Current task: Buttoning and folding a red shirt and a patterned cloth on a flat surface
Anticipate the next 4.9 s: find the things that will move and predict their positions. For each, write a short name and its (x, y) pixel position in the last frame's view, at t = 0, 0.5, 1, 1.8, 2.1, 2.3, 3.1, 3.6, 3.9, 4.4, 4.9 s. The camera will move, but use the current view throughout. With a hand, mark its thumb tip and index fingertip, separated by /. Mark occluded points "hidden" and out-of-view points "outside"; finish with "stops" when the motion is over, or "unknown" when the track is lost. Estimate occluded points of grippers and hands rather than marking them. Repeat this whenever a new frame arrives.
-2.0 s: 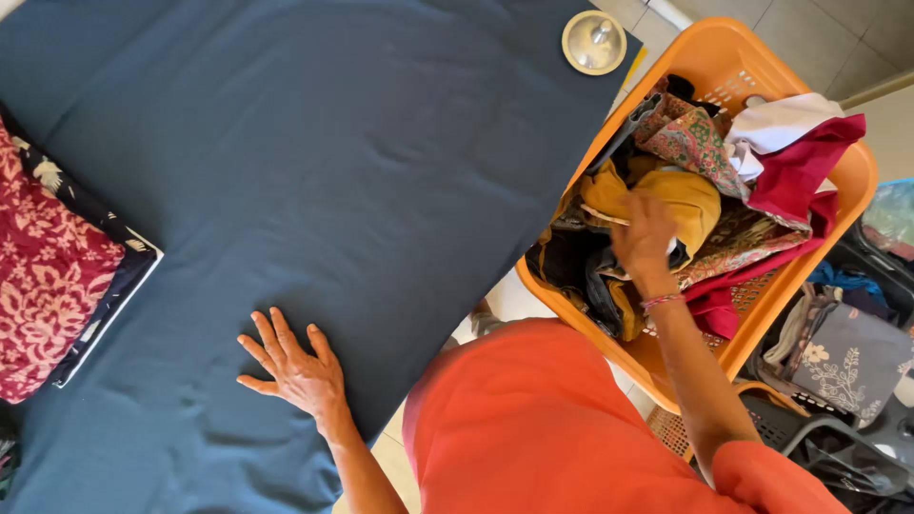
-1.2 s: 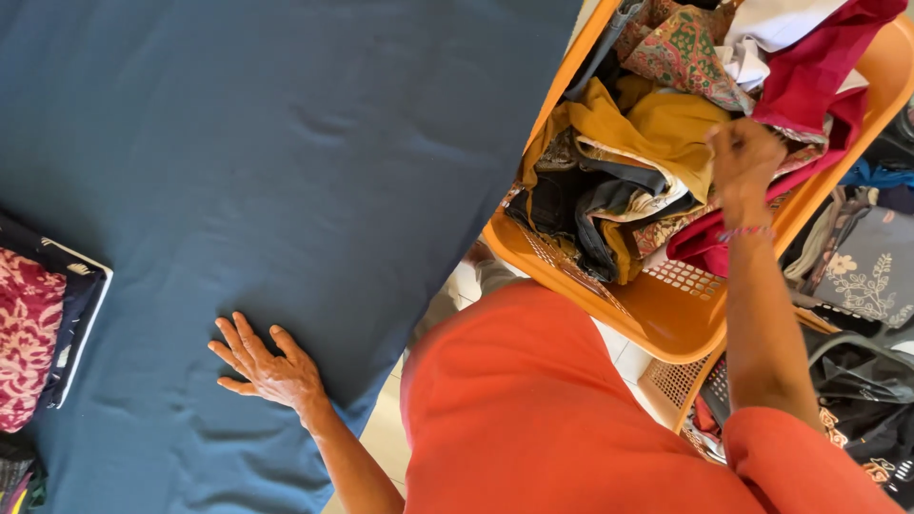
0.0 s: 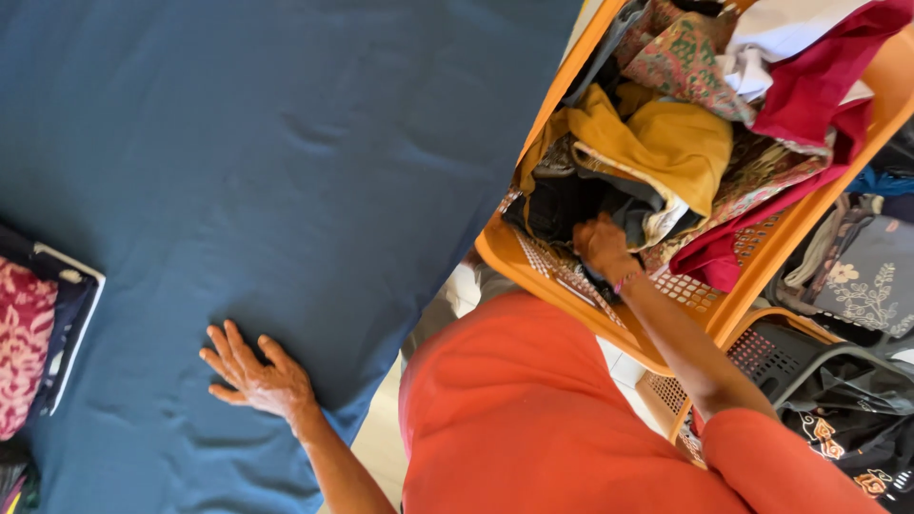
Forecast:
red short-sleeved shirt: (817, 83) (818, 47) (727, 192) (543, 294) (466, 336) (412, 366) (246, 453) (256, 466) (312, 392) (272, 418) (219, 479)
white garment: (783, 29) (783, 29) (690, 100) (670, 168) (662, 197) (655, 219) stops
dark grey garment: (614, 221) (592, 213) (592, 213) hidden hidden hidden hidden hidden hidden hidden hidden
left hand: (263, 338)/(227, 321) (254, 341)/(222, 322) (254, 343)/(224, 325) (257, 325)/(223, 310) (246, 331)/(226, 318) (228, 370)/(215, 356) (324, 463)/(321, 451) (340, 427)/(313, 432) (320, 457)/(302, 459) (315, 445)/(242, 490) outside
right hand: (576, 246)/(583, 243) (793, 71)/(863, 20) (627, 183)/(618, 189) unknown

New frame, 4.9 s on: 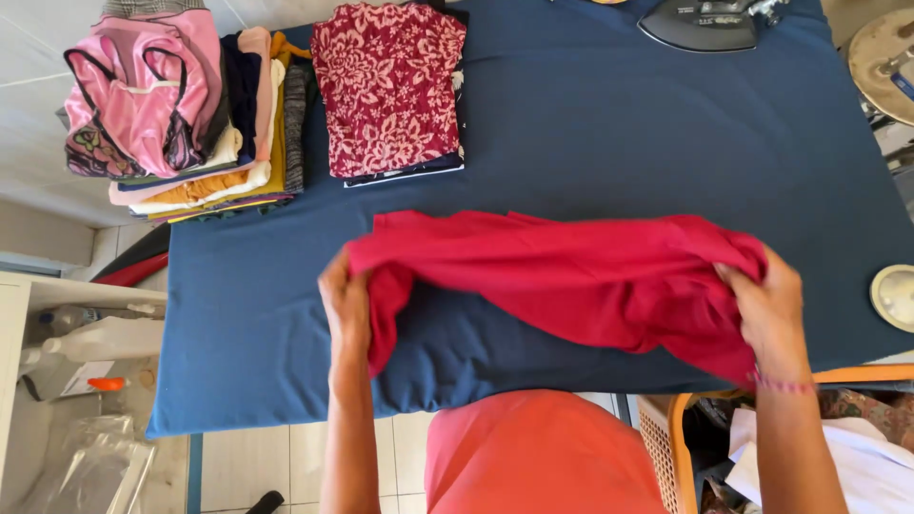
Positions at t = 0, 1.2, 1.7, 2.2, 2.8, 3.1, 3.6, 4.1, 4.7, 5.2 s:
red short-sleeved shirt: (557, 278) (497, 304) (506, 310) (506, 305) (527, 317) (523, 321) (525, 319) (542, 324) (574, 325) (562, 318)
left hand: (361, 276)/(365, 268) (386, 357)/(364, 356) (390, 431)/(382, 424) (417, 299)/(402, 291) (553, 503)/(545, 498) (643, 498)/(639, 496) (431, 377)/(412, 356) (432, 436)/(421, 404) (498, 351)/(496, 319) (482, 297)/(507, 289)
right hand: (736, 274)/(748, 243) (692, 334)/(713, 318) (722, 350)/(740, 344) (714, 332)/(728, 334) (713, 338)/(725, 343) (712, 336)/(727, 343) (633, 400)/(650, 377) (763, 485)/(763, 463) (717, 327)/(709, 305) (646, 233)/(658, 217)

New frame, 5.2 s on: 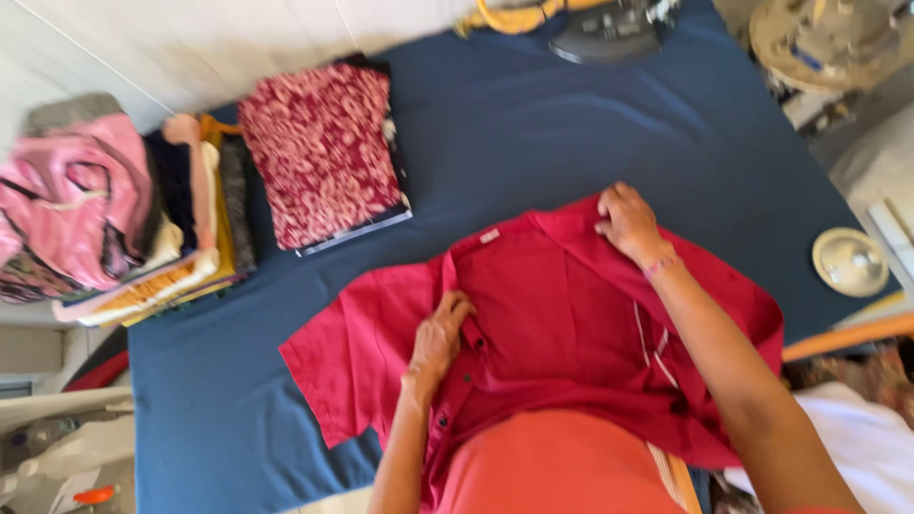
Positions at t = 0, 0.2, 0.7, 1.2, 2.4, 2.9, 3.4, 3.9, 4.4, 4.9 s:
red short-sleeved shirt: (536, 328) (532, 340) (510, 358) (498, 330) (507, 333) (503, 331) (505, 329) (496, 335) (494, 327) (505, 323)
left hand: (453, 324)/(476, 311) (442, 329)/(465, 320) (431, 330)/(415, 334) (373, 378)/(355, 362) (453, 439)/(433, 434) (518, 460)/(506, 438) (480, 326)/(464, 296) (480, 334)/(461, 301) (480, 337)/(468, 307) (479, 332)/(470, 307)
right hand: (599, 229)/(606, 212) (604, 232)/(612, 219) (641, 296)/(652, 286) (668, 323)/(669, 296) (638, 396)/(641, 363) (665, 375)/(665, 368) (566, 328)/(565, 311) (521, 316)/(525, 287) (537, 246)/(543, 265) (538, 298)/(532, 282)

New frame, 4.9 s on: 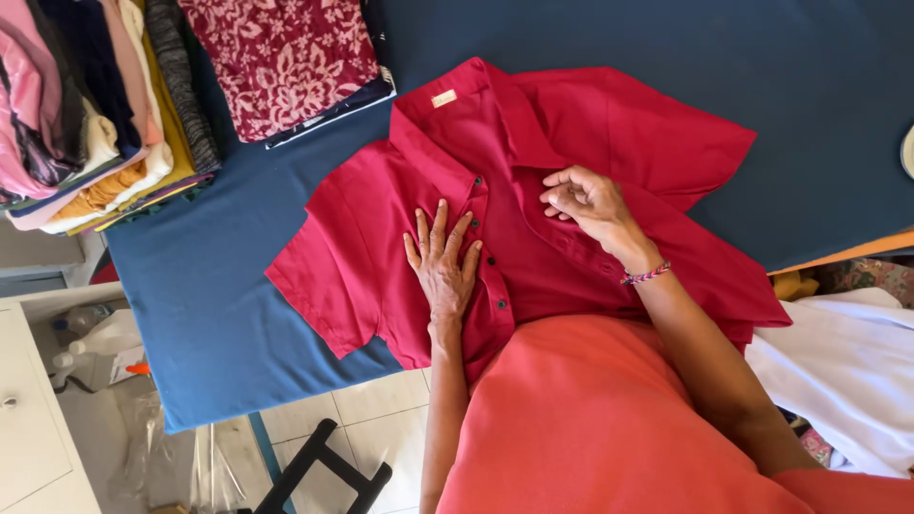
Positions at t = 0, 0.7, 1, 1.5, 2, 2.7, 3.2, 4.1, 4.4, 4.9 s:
red short-sleeved shirt: (514, 228) (514, 225) (516, 225) (519, 215) (517, 213) (519, 217) (514, 216) (519, 226) (518, 224) (531, 254)
left hand: (484, 240)/(474, 212) (485, 227)/(478, 224) (492, 230)/(485, 230) (516, 221)/(513, 223) (509, 222)/(511, 222) (510, 223)/(505, 225) (503, 225)/(497, 225) (428, 228)/(404, 219) (327, 252)/(289, 234) (324, 291)/(329, 292)
right hand: (553, 198)/(548, 179) (539, 211)/(541, 204) (539, 214)/(544, 206) (521, 219)/(529, 210) (522, 223)/(525, 217) (516, 229)/(521, 220) (513, 229)/(518, 222) (572, 178)/(571, 176) (675, 119)/(704, 81) (693, 193)/(689, 182)

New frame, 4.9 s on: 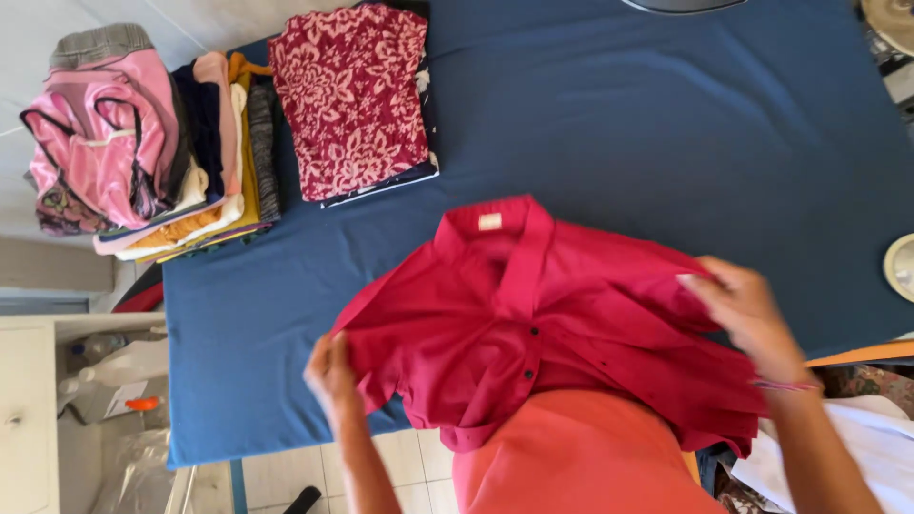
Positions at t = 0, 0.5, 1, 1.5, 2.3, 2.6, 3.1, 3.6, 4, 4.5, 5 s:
red short-sleeved shirt: (536, 321) (512, 207) (504, 222) (502, 221) (503, 223) (511, 223) (506, 223) (501, 229) (504, 227) stops
left hand: (339, 335)/(344, 337) (195, 136)/(198, 138) (466, 364)/(456, 358) (490, 367)/(472, 352) (537, 382)/(531, 336) (550, 375)/(545, 355) (542, 369)/(527, 325) (493, 273)/(495, 265) (493, 248)/(488, 242) stops

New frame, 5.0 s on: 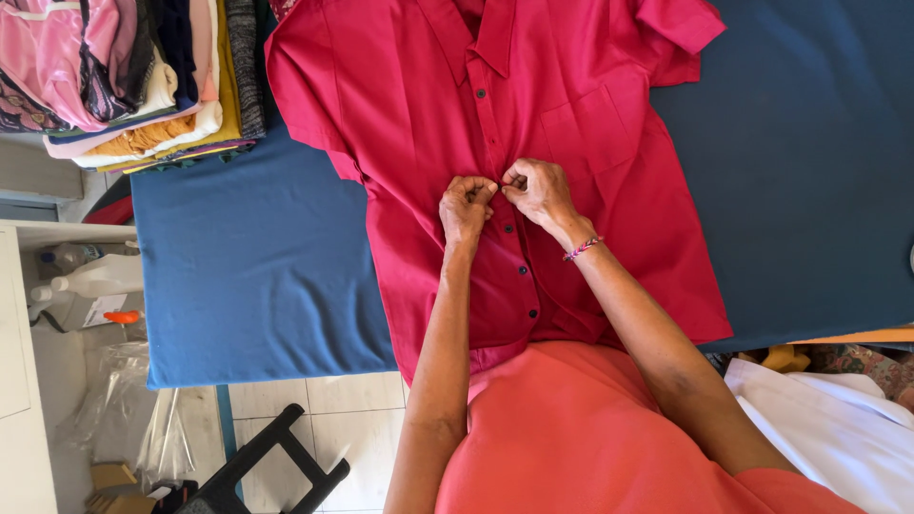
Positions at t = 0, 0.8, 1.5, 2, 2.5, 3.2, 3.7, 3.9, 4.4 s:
red short-sleeved shirt: (507, 164) (507, 169) (511, 171) (511, 173) (509, 170) (513, 172) (518, 179) stops
left hand: (491, 187)/(492, 189) (493, 191)/(491, 186) (491, 188)/(487, 183) (491, 186)/(478, 181) (492, 187)/(480, 184) (494, 185)/(475, 186) (521, 283)/(509, 268) (535, 313)/(525, 284) (530, 285)/(521, 266)
right hand: (506, 191)/(508, 184) (504, 193)/(504, 185) (505, 196)/(508, 189) (508, 192)/(506, 186) (503, 192)/(504, 185) (508, 189)/(512, 178) (547, 288)/(554, 265) (563, 302)/(563, 274) (546, 268)/(548, 259)

